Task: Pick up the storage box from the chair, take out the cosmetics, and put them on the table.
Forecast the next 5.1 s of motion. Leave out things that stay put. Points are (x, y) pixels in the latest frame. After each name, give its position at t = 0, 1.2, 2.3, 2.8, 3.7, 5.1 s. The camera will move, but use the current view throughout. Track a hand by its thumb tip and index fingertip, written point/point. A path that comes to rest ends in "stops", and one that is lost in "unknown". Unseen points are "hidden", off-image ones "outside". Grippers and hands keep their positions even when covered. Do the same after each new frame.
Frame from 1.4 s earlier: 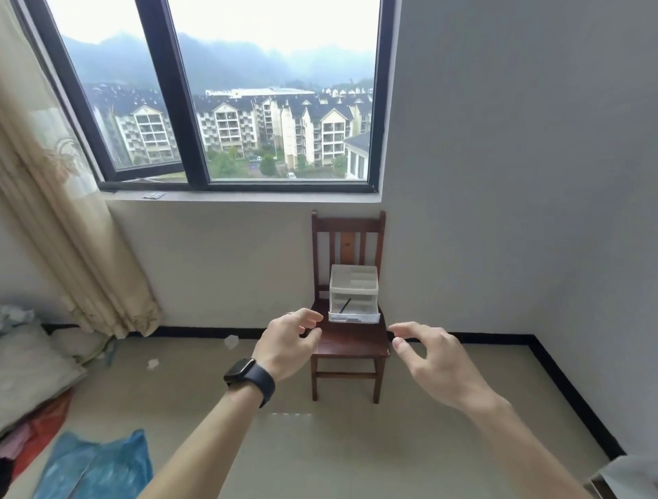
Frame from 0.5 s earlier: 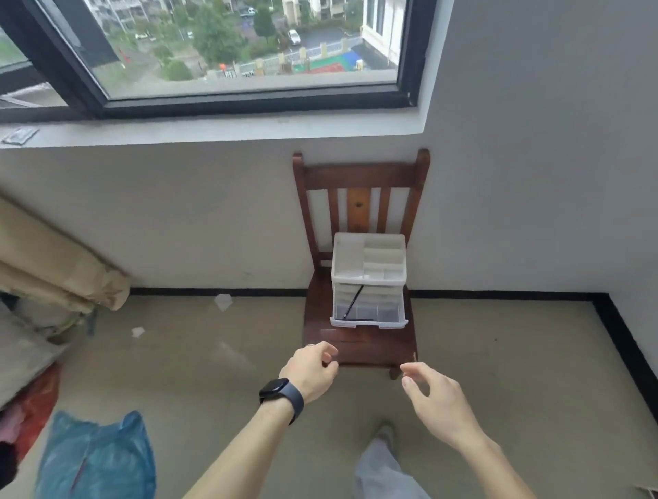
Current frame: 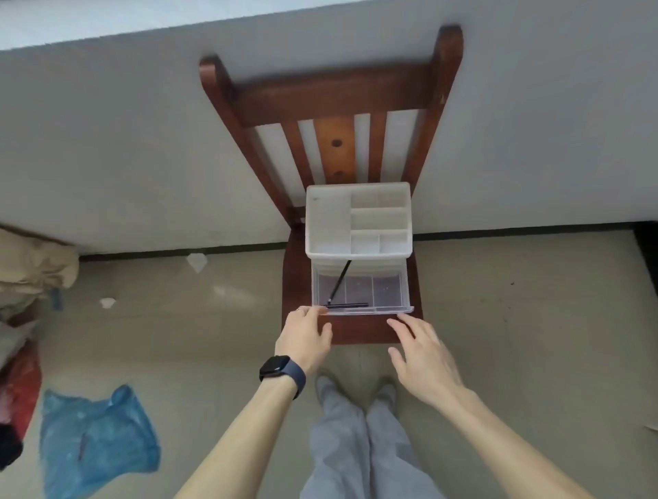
slim black makeup pencil: (339, 281) (302, 294) (300, 313) (297, 309) hidden (304, 322)
thicker black makeup pencil: (349, 306) (349, 306) (335, 299) (359, 272) (409, 306) (407, 314)
left hand: (327, 322)/(325, 309) (295, 310)/(293, 309) (301, 324)/(292, 322) (288, 317)/(283, 310) (369, 276)/(368, 247) (346, 267)/(356, 242)
right hand: (393, 348)/(391, 320) (355, 306)/(353, 301) (328, 297)/(334, 291) (358, 280)/(359, 276) (407, 314)/(412, 308) (375, 298)/(373, 298)

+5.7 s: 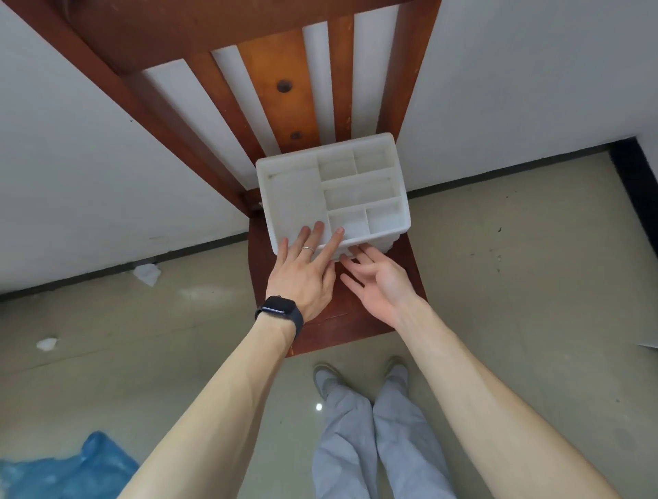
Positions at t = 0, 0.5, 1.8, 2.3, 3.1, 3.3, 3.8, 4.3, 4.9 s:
slim black makeup pencil: hidden hidden (273, 357) outside hidden hidden hidden hidden hidden
thicker black makeup pencil: hidden hidden (386, 353) outside hidden hidden hidden hidden hidden
left hand: (330, 262)/(337, 225) (319, 281)/(326, 242) (267, 374)/(273, 365) outside unknown
right hand: (350, 270)/(351, 240) (383, 295)/(378, 286) (385, 348)/(376, 348) outside unknown

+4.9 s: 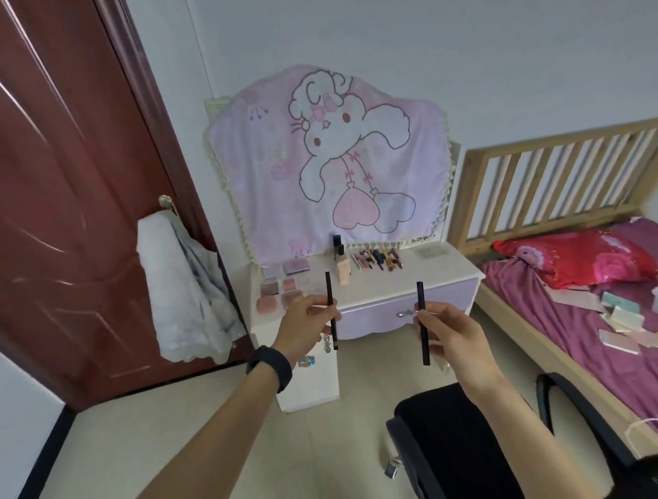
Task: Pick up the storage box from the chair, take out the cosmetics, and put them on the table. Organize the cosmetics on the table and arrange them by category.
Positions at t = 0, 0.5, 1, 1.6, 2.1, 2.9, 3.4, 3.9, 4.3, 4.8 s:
slim black makeup pencil: (331, 310) (336, 283) (354, 255) (371, 249) (407, 247) (404, 257) stops
thicker black makeup pencil: (423, 323) (399, 297) (385, 269) (397, 256) (410, 250) (406, 257) stops
left hand: (333, 308)/(336, 304) (338, 282)/(339, 281) (356, 255)/(358, 255) (372, 249)/(374, 249) (411, 248)/(406, 250) (397, 255)/(394, 251) (396, 261)/(394, 255) (383, 259)/(379, 253) (387, 260)/(382, 256) (389, 259)/(386, 260)
right hand: (421, 313)/(417, 310) (398, 290)/(395, 289) (385, 264)/(384, 265) (396, 251)/(396, 252) (408, 249)/(406, 250) (404, 256)/(406, 257) (401, 256)/(403, 252) (404, 266)/(399, 257) (403, 262)/(397, 259) (399, 261)/(393, 256)

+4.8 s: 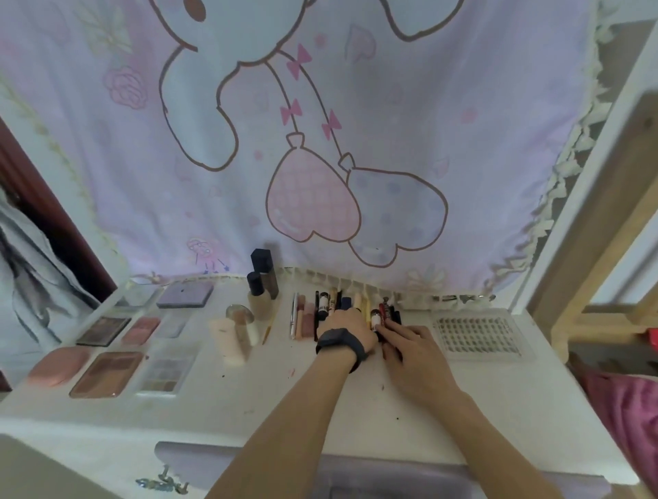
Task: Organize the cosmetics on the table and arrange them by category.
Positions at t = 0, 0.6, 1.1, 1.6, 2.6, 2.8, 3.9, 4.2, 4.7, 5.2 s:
pair of yellow makeup brushes: (364, 307) (341, 316) (199, 284) (181, 344) (206, 368) (205, 370) (204, 371) (205, 369) (207, 364) (198, 378)
thin yellow makeup brush: (268, 328) (268, 328) (268, 328) (269, 339) (270, 363) (253, 382) (208, 368) (209, 367) (213, 366) (209, 379)
left hand: (363, 329)/(355, 331) (338, 340)/(335, 342) (194, 309)/(205, 310) (174, 365)/(180, 368) (190, 376)/(179, 380) (194, 382)/(183, 378) (200, 408)/(206, 397) (197, 406)/(204, 394) (196, 403)/(206, 391) (302, 429)/(315, 410)
right hand: (385, 343)/(378, 323) (389, 344)/(382, 326) (286, 330)/(268, 318) (273, 325)/(280, 313) (271, 383)/(279, 383) (254, 405)/(273, 406) (284, 423)/(288, 414) (286, 432)/(289, 414) (286, 435)/(287, 417) (390, 457)/(379, 440)

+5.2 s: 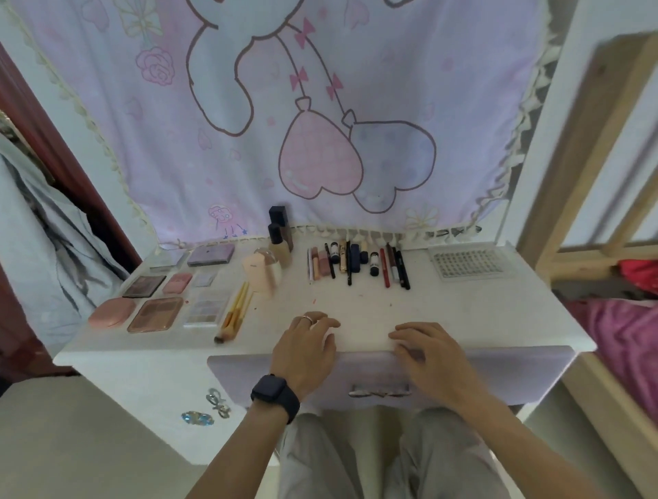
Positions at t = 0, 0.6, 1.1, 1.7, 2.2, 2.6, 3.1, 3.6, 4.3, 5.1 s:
clear false eyelash case: (468, 263) (468, 263) (489, 278) (498, 280) (496, 268) (489, 278) (480, 288) (478, 282) (484, 281) (484, 281)
left hand: (329, 333)/(338, 320) (464, 285)/(462, 265) (484, 295)/(476, 279) (488, 276)/(482, 269) (473, 260)/(482, 256) (456, 246)/(462, 250) (447, 245)/(443, 243) (434, 241)/(431, 239) (353, 304)/(340, 284) (352, 303)/(335, 277)
right hand: (401, 350)/(392, 338) (509, 298)/(512, 285) (512, 295)/(547, 271) (510, 270)/(541, 262) (493, 270)/(515, 245) (505, 285)/(535, 256) (490, 295)/(539, 276) (493, 293)/(538, 275) (418, 285)/(420, 274) (424, 289)/(422, 298)

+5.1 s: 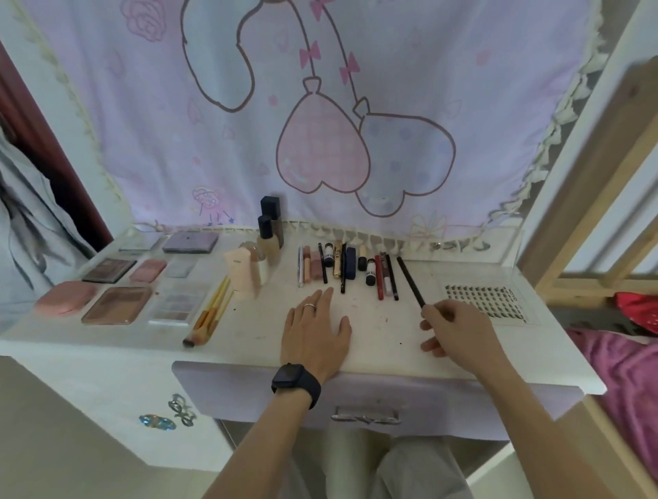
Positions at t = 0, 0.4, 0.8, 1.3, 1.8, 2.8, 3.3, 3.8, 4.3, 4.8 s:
thicker black makeup pencil: (413, 287) (380, 316) (382, 321) (370, 302) (346, 279) (423, 278) (425, 285) (429, 287) (435, 287) (438, 291)
black pencil cap: hidden hidden hidden (419, 308) (408, 307) (453, 305) (437, 281) (434, 291) stops
left hand: (344, 314)/(327, 282) (352, 320)/(351, 305) (357, 326)/(355, 317) (346, 316)/(351, 310) (358, 288)/(360, 292) (428, 288)/(423, 303) (426, 293)/(409, 291) (432, 303)/(428, 283) (440, 301)/(435, 287) (424, 305)/(428, 293)
right hand: (426, 308)/(422, 317) (409, 316)/(404, 317) (410, 309)/(404, 316) (429, 306)/(422, 304) (418, 313)/(411, 302) (458, 304)/(457, 300) (439, 283)/(434, 275) (462, 311)/(461, 295) (488, 357)/(484, 346) (489, 361)/(486, 348)

